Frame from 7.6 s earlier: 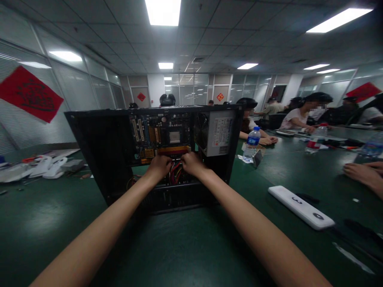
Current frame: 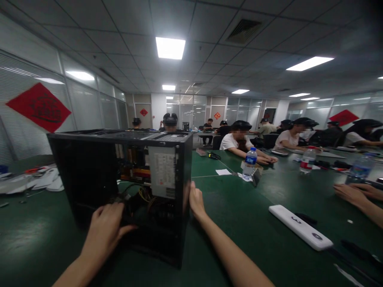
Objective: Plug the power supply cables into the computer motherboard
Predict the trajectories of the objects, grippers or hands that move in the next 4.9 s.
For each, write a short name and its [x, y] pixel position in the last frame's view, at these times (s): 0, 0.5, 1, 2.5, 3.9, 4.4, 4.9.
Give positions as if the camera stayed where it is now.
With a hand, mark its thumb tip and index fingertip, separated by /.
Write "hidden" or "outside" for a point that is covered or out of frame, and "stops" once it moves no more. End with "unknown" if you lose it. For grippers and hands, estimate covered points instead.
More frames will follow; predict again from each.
black open computer case: [127, 190] [169, 189] [171, 192] [168, 189] stops
multicolored power cable bundle with connector: [145, 196] [145, 196] [145, 196] [175, 191] [161, 196] [156, 198] [163, 183]
left hand: [130, 222]/[125, 209] [183, 219]/[170, 211] [184, 225]/[175, 212] [179, 198]/[176, 185] [160, 218]/[154, 213] [154, 220]/[149, 215] [166, 194]/[165, 181]

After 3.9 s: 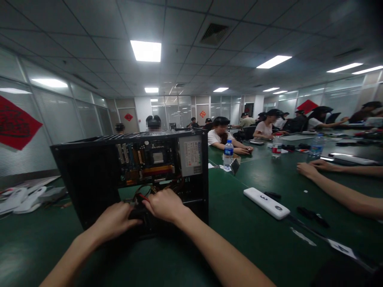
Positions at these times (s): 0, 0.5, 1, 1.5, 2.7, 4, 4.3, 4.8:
multicolored power cable bundle with connector: [144, 198] [138, 202] [143, 185] [148, 176] [154, 181] [162, 186] [163, 185] [161, 188]
left hand: [140, 219]/[136, 216] [135, 222]/[131, 218] [141, 193]/[142, 182] [145, 183]/[144, 170] [149, 178]/[148, 168] [153, 181]/[158, 176] [153, 180]/[155, 178] [152, 186]/[157, 183]
right hand: [143, 203]/[152, 202] [139, 208]/[149, 204] [142, 186]/[145, 191] [143, 178]/[147, 189] [149, 173]/[150, 184] [171, 182]/[164, 176] [173, 180]/[169, 173] [172, 184]/[166, 180]

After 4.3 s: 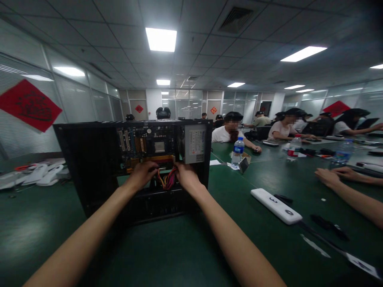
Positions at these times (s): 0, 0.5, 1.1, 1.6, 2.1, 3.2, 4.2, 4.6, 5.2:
multicolored power cable bundle with connector: [167, 175] [165, 177] [164, 178] [163, 178] [163, 178] [163, 179] [157, 178] stops
left hand: [158, 169]/[160, 167] [156, 174]/[161, 172] [155, 174]/[160, 175] [153, 173]/[159, 174] [153, 173]/[159, 172] [155, 171]/[157, 173] [154, 172]/[155, 174] [155, 172]/[159, 173] [155, 173]/[158, 174]
right hand: [178, 171]/[174, 164] [177, 175]/[171, 171] [175, 177]/[171, 173] [175, 177]/[171, 173] [174, 177]/[171, 173] [174, 177]/[171, 174] [161, 170]/[159, 170] stops

